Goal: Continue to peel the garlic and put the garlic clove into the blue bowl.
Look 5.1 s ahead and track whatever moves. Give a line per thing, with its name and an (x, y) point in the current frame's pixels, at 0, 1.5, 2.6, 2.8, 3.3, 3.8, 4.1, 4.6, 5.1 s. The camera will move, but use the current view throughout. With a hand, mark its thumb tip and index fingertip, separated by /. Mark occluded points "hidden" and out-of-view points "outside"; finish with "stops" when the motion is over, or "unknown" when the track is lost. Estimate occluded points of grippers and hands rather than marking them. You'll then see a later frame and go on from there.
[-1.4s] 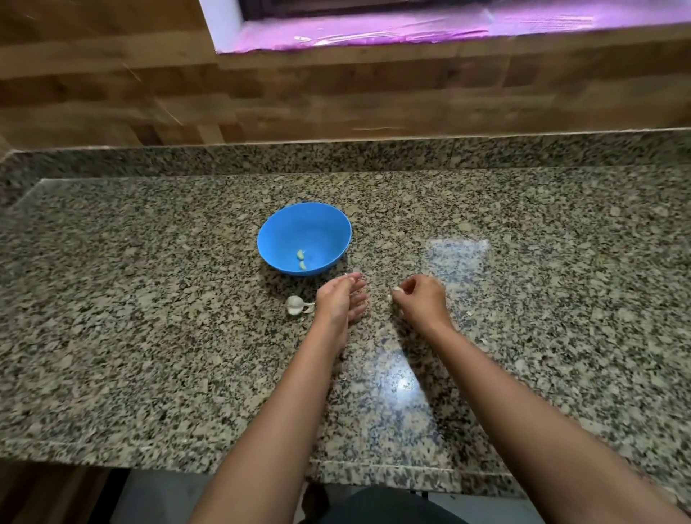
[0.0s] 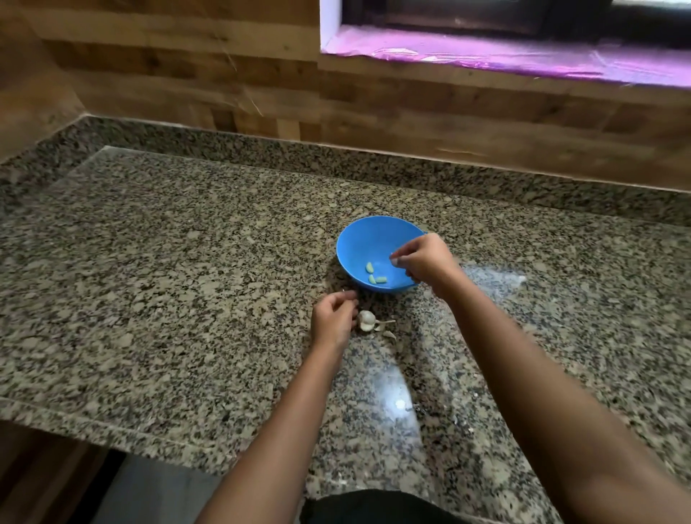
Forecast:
small garlic clove: hidden (405, 343) (427, 357) (436, 358) (433, 352) (433, 362) (432, 364) (429, 355) (430, 355)
left hand: (350, 300)/(356, 294) (400, 342)/(403, 343) (425, 349)/(422, 356) (435, 347)/(432, 365) (427, 339)/(429, 357) (415, 366)/(423, 367) (429, 363)/(432, 359) (425, 363)/(427, 359) (429, 358)/(426, 354)
right hand: (395, 260)/(392, 262) (409, 350)/(407, 348) (432, 363)/(439, 345) (438, 363)/(459, 345) (437, 358)/(454, 346) (440, 366)/(459, 354) (437, 360)/(453, 351) (444, 372)/(430, 362) (433, 361)/(430, 359)

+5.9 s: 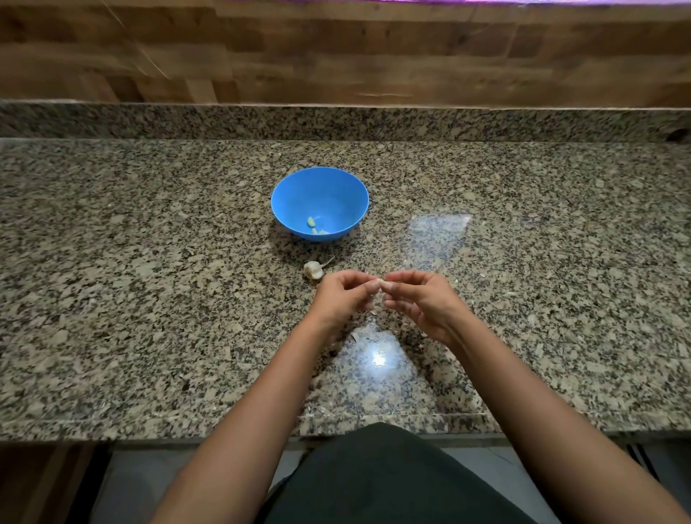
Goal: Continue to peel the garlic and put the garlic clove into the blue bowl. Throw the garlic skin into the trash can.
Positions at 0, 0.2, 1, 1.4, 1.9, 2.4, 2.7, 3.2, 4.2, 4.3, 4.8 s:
garlic skin scraps: (360, 336) (360, 336) (360, 336) (377, 335) (503, 315) (536, 329) (486, 331) (175, 455) outside outside hidden
left hand: (378, 285)/(380, 284) (368, 276)/(373, 280) (361, 283)/(358, 274) (373, 321)/(355, 288) (478, 331)/(451, 278) (504, 314)/(507, 296) (433, 345)/(438, 337) (169, 454)/(163, 441) outside outside unknown
right hand: (387, 288)/(385, 280) (391, 288)/(387, 279) (363, 339)/(388, 288) (385, 350)/(379, 337) (505, 315)/(497, 305) (531, 326)/(524, 314) (483, 331)/(477, 321) (204, 438)/(189, 438) outside outside unknown

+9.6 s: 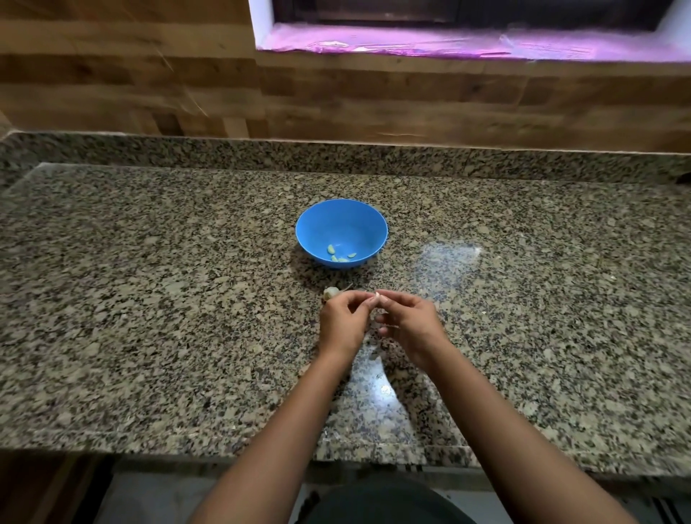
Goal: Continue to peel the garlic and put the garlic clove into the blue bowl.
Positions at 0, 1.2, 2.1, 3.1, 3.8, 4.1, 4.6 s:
garlic clove with skin: (377, 295) (386, 334) (386, 341) (395, 335) (398, 334) (393, 334) (385, 328)
left hand: (375, 297)/(376, 298) (369, 335)/(372, 313) stops
right hand: (378, 301)/(371, 296) (392, 328)/(390, 336) (384, 335)/(391, 339) (399, 331)/(402, 337) (393, 331)/(401, 330) (391, 333)/(393, 329) (383, 331)/(386, 329)

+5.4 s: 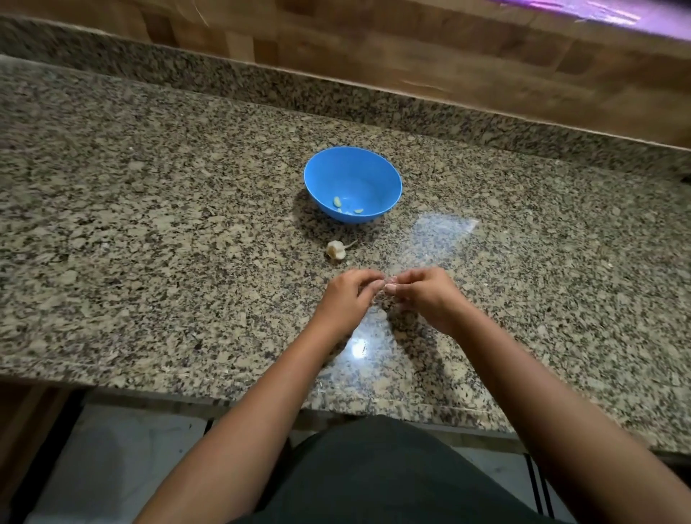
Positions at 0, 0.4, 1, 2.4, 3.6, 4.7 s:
garlic clove with skin: (387, 285) (391, 287) (388, 283) (386, 277) (397, 272) (403, 274)
left hand: (380, 280)/(385, 272) (383, 283)/(384, 287) (379, 282)/(385, 283) (383, 278)/(376, 273) (392, 276)/(400, 280) (382, 282)/(387, 284)
right hand: (385, 290)/(387, 290) (394, 289)/(404, 277) (395, 285)/(394, 279) (391, 280)/(383, 277) (396, 274)/(388, 274) (405, 273)/(395, 271)

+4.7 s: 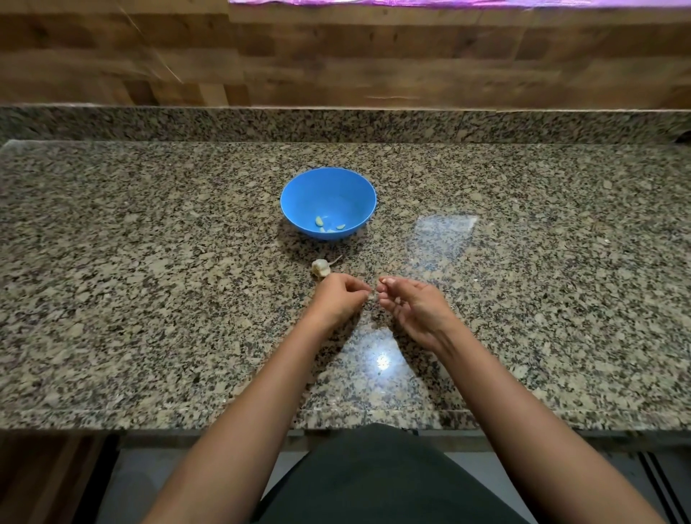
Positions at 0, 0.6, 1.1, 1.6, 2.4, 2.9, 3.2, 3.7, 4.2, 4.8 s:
left hand: (368, 293)/(372, 294) (380, 282)/(378, 277) (384, 285)/(384, 280) (381, 280)/(382, 280) (380, 275)/(385, 278) (374, 273)/(378, 276) (384, 274)/(383, 273) (385, 270)/(389, 277) (390, 280)/(388, 279) (386, 279)/(386, 282)
right hand: (387, 281)/(377, 281) (386, 282)/(376, 282) (389, 291)/(382, 280) (384, 284)/(393, 272) (389, 280)/(387, 273) (393, 277)/(387, 267) (395, 275)/(390, 272) stops

